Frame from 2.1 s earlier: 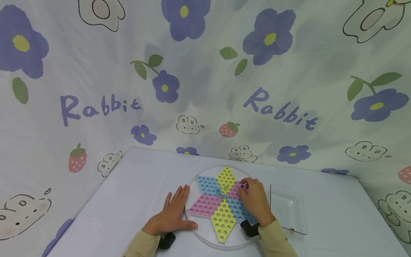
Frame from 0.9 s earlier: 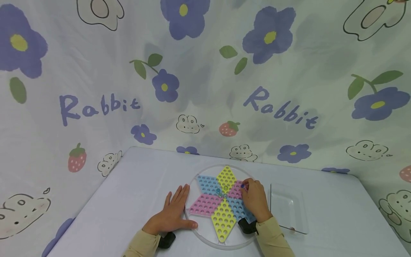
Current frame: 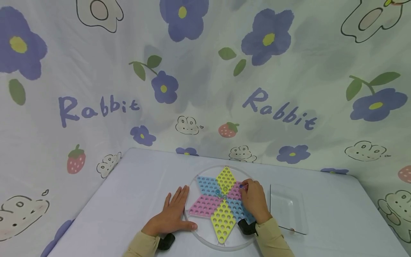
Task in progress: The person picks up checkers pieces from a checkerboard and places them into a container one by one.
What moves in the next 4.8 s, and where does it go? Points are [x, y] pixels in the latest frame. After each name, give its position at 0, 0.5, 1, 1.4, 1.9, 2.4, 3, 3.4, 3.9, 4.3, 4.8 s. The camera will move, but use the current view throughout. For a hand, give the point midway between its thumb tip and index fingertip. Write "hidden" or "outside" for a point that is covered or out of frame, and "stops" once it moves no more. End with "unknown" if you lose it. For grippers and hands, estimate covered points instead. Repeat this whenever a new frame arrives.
blue glass marble: [241, 186] [240, 185] [240, 185] [242, 185] [247, 189] [254, 190] [263, 196] [267, 200] [272, 205] [275, 207] [275, 210]
right hand: [235, 188] [234, 187] [233, 186] [236, 188] [241, 190] [248, 192] [257, 197] [261, 201] [265, 206] [268, 209] [269, 213]

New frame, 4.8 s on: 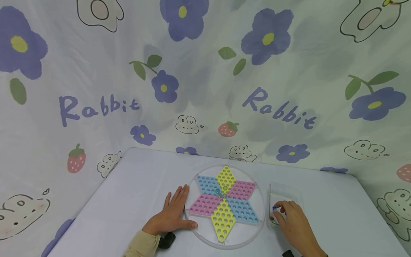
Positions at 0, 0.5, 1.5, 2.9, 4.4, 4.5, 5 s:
blue glass marble: [275, 208] [280, 212] [292, 220] stops
right hand: [269, 212] [264, 207] [238, 198] [219, 195] stops

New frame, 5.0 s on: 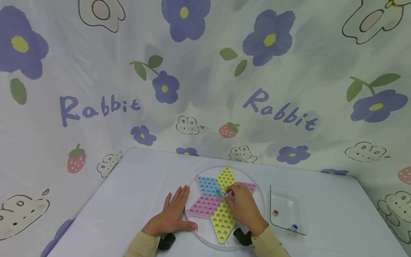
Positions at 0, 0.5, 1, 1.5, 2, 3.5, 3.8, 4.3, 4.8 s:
clear white glass marble: [227, 195] [231, 195] [238, 198] [244, 200] [251, 202] [274, 209] [275, 209] [275, 211] hidden
right hand: [219, 197] [224, 198] [229, 202] [235, 204] [243, 205] [267, 212] [268, 213] [269, 214] [267, 208]

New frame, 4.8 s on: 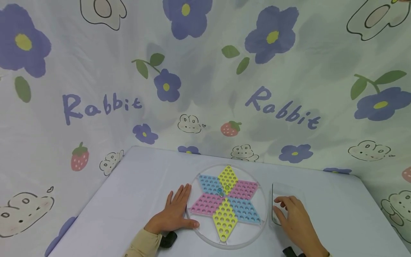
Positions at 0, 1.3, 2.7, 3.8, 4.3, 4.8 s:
right hand: [268, 207] [241, 194] [223, 187] [219, 189] stops

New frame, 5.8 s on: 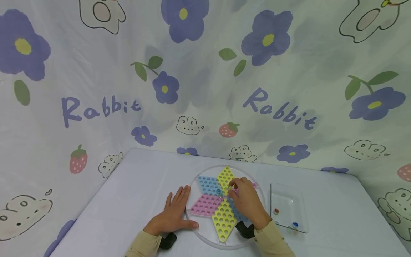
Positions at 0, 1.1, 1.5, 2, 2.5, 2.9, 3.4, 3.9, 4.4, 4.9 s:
yellow-green glass marble: [231, 188] [236, 191] [242, 193] [247, 195] [256, 200] [264, 204] [273, 206] [278, 210] [276, 219] [276, 219]
right hand: [223, 191] [229, 194] [234, 196] [239, 198] [249, 202] [257, 206] [265, 209] [271, 214] [273, 215] [268, 210]

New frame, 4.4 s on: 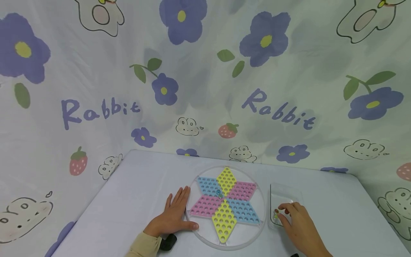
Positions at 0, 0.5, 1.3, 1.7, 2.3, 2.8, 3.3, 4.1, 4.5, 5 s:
right hand: [273, 215] [268, 210] [249, 202] [240, 200] [231, 196] [223, 195] [217, 196] [213, 197] stops

